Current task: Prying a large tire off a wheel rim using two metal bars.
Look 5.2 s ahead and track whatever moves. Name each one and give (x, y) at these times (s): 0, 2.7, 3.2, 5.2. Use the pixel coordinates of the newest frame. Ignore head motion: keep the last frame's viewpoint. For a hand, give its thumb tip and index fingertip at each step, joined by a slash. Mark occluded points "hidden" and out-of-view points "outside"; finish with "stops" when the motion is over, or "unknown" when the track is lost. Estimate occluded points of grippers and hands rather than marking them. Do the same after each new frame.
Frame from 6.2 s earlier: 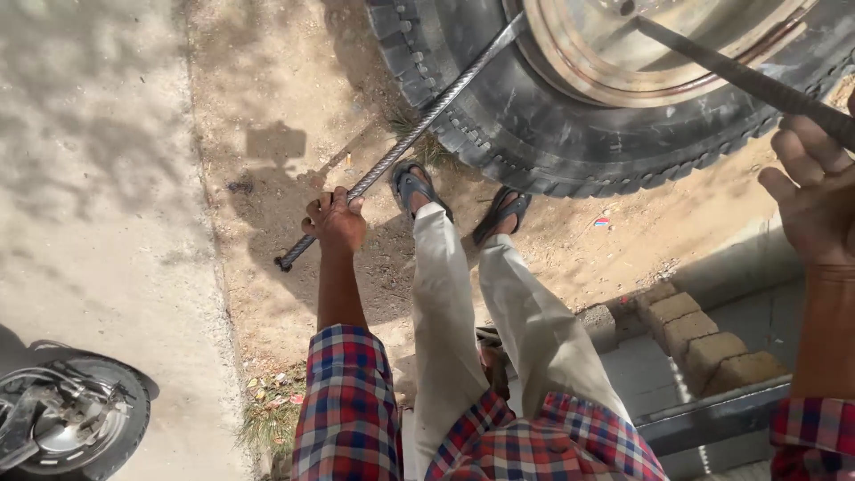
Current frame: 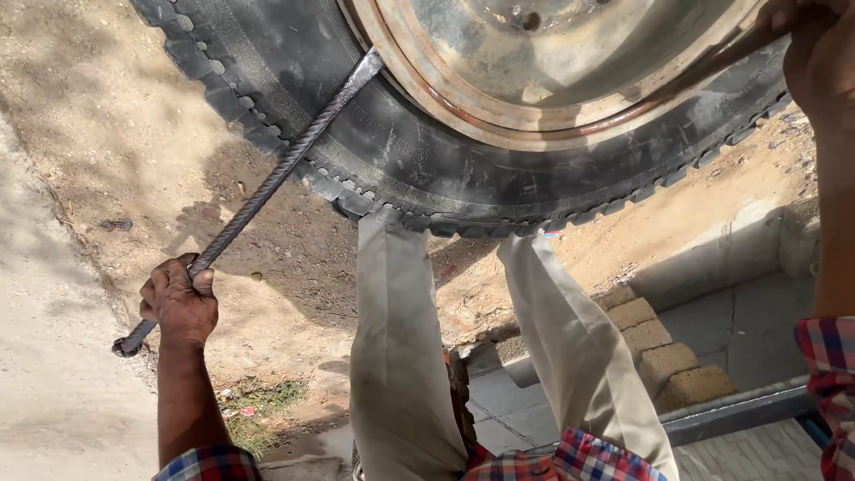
ribbed steel pry bar with flat tip: (254, 203) (267, 196) (270, 203) (284, 206)
dark rusty metal pry bar: (721, 60) (844, 72) (803, 110) (727, 35)
left hand: (211, 274)/(196, 258) (230, 260)/(217, 246) (234, 265)/(221, 250) (244, 267)/(231, 255)
right hand: outside/(791, 37) outside (853, 125)/outside (769, 24)/(768, 11)

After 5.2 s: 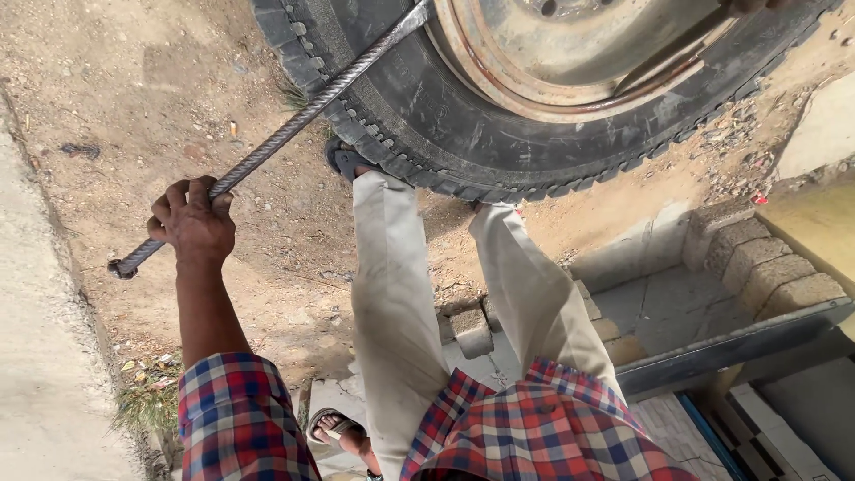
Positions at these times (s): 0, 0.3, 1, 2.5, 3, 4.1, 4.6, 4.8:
ribbed steel pry bar with flat tip: (277, 139) (269, 137) (273, 131) (228, 91) (209, 97) (214, 85) (218, 107) (216, 100)
dark rusty metal pry bar: (695, 35) (731, 45) (703, 196) (601, 172) (602, 171) (624, 170) (624, 161) (624, 157)
left hand: (228, 199)/(213, 184) (228, 197)/(215, 182) (222, 195)/(209, 178) (183, 184)/(157, 165) (169, 192)/(145, 176) (177, 190)/(152, 179) (177, 204)/(147, 196) (190, 195)/(151, 188)
right hand: (729, 29)/(728, 19) (750, 48)/(751, 43) (732, 241)/(735, 237) (592, 191)/(579, 209) (595, 191)/(580, 209) (618, 197)/(605, 209) (656, 176)/(649, 172) unknown

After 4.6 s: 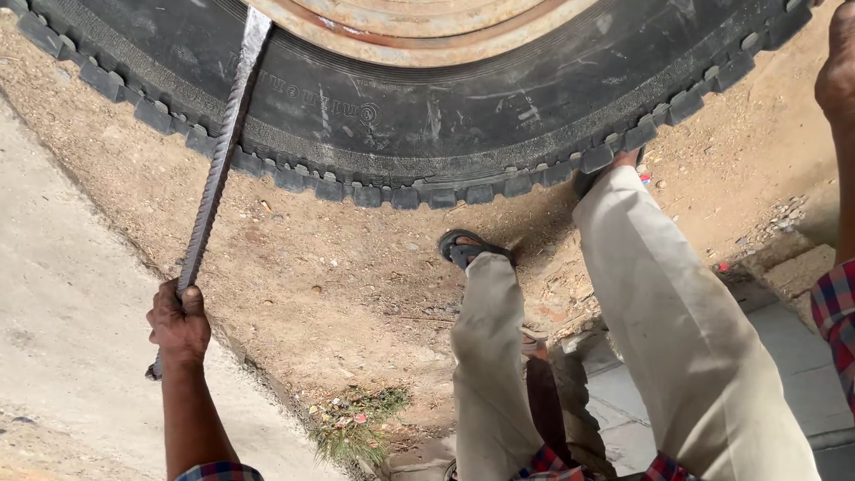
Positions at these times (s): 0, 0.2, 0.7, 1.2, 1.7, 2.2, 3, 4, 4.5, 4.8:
ribbed steel pry bar with flat tip: (212, 191) (212, 185) (235, 216) (241, 229) (227, 217) (233, 264) (525, 264) (503, 156) (491, 160) (481, 159)
dark rusty metal pry bar: (743, 19) (742, 13) outside (693, 44) (665, 38) (670, 24) (674, 26) (662, 22) outside outside
left hand: (195, 286)/(184, 283) (204, 274)/(188, 276) (220, 287)/(211, 289) (242, 286)/(234, 284) (233, 284)/(227, 284) (247, 325)/(231, 352) (552, 318)/(529, 311) (543, 236)/(536, 233) (538, 242)/(535, 249) (536, 243)/(534, 249)

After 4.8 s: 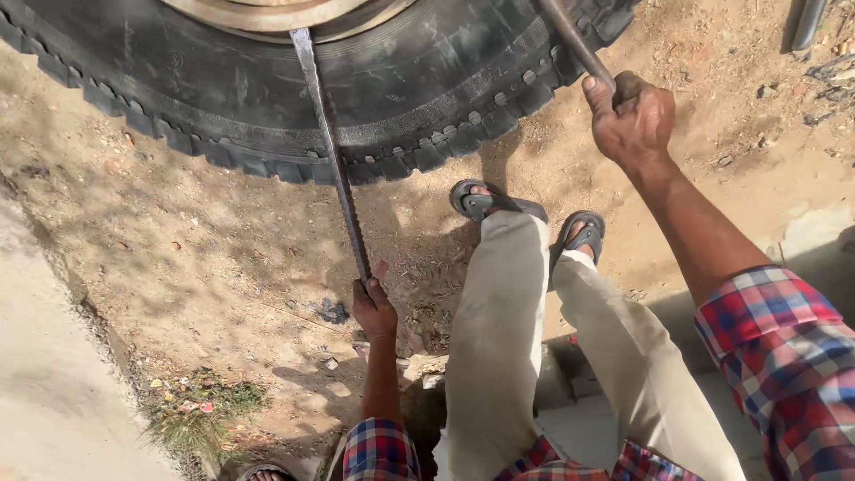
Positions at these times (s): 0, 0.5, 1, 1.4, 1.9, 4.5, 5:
ribbed steel pry bar with flat tip: (339, 180) (314, 187) (334, 198) (346, 195) (361, 197) (357, 179) (367, 193)
dark rusty metal pry bar: (568, 33) (554, 26) (553, 33) (598, 12) outside hidden outside
left hand: (368, 280)/(371, 287) (343, 274)/(350, 287) (357, 276)/(360, 286) (372, 280)/(369, 283) (397, 268)/(400, 275) (392, 206)/(392, 217) (401, 211)/(398, 221)
right hand: (582, 81)/(603, 111) (570, 70)/(588, 90) (569, 89)/(587, 102) (637, 72)/(666, 90) (658, 59)/(697, 86) unknown

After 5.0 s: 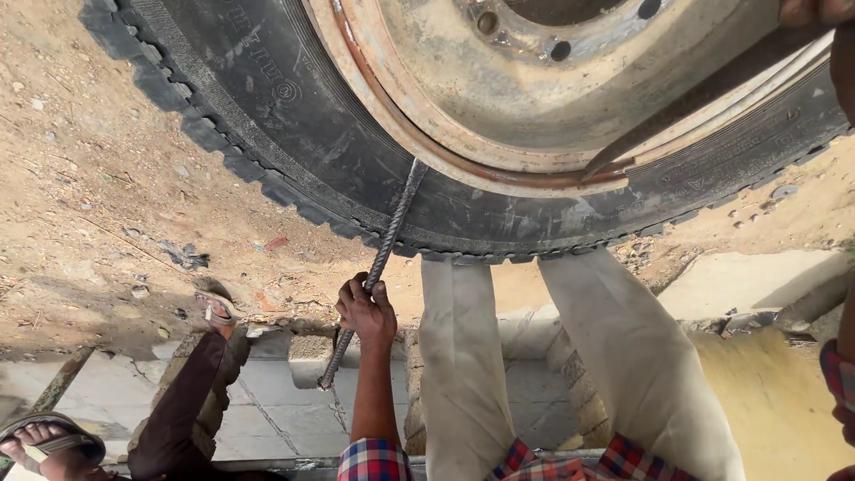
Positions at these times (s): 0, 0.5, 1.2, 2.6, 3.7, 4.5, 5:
dark rusty metal pry bar: (715, 87) (780, 170) (786, 198) outside outside hidden hidden
left hand: (382, 279)/(365, 273) (379, 276)/(362, 268) (382, 274)/(363, 267) (432, 352)/(402, 336) (511, 371)/(482, 354) (533, 369)/(502, 357) (534, 377)/(508, 363)
right hand: outside/(826, 53) outside outside/(796, 188) outside outside unknown

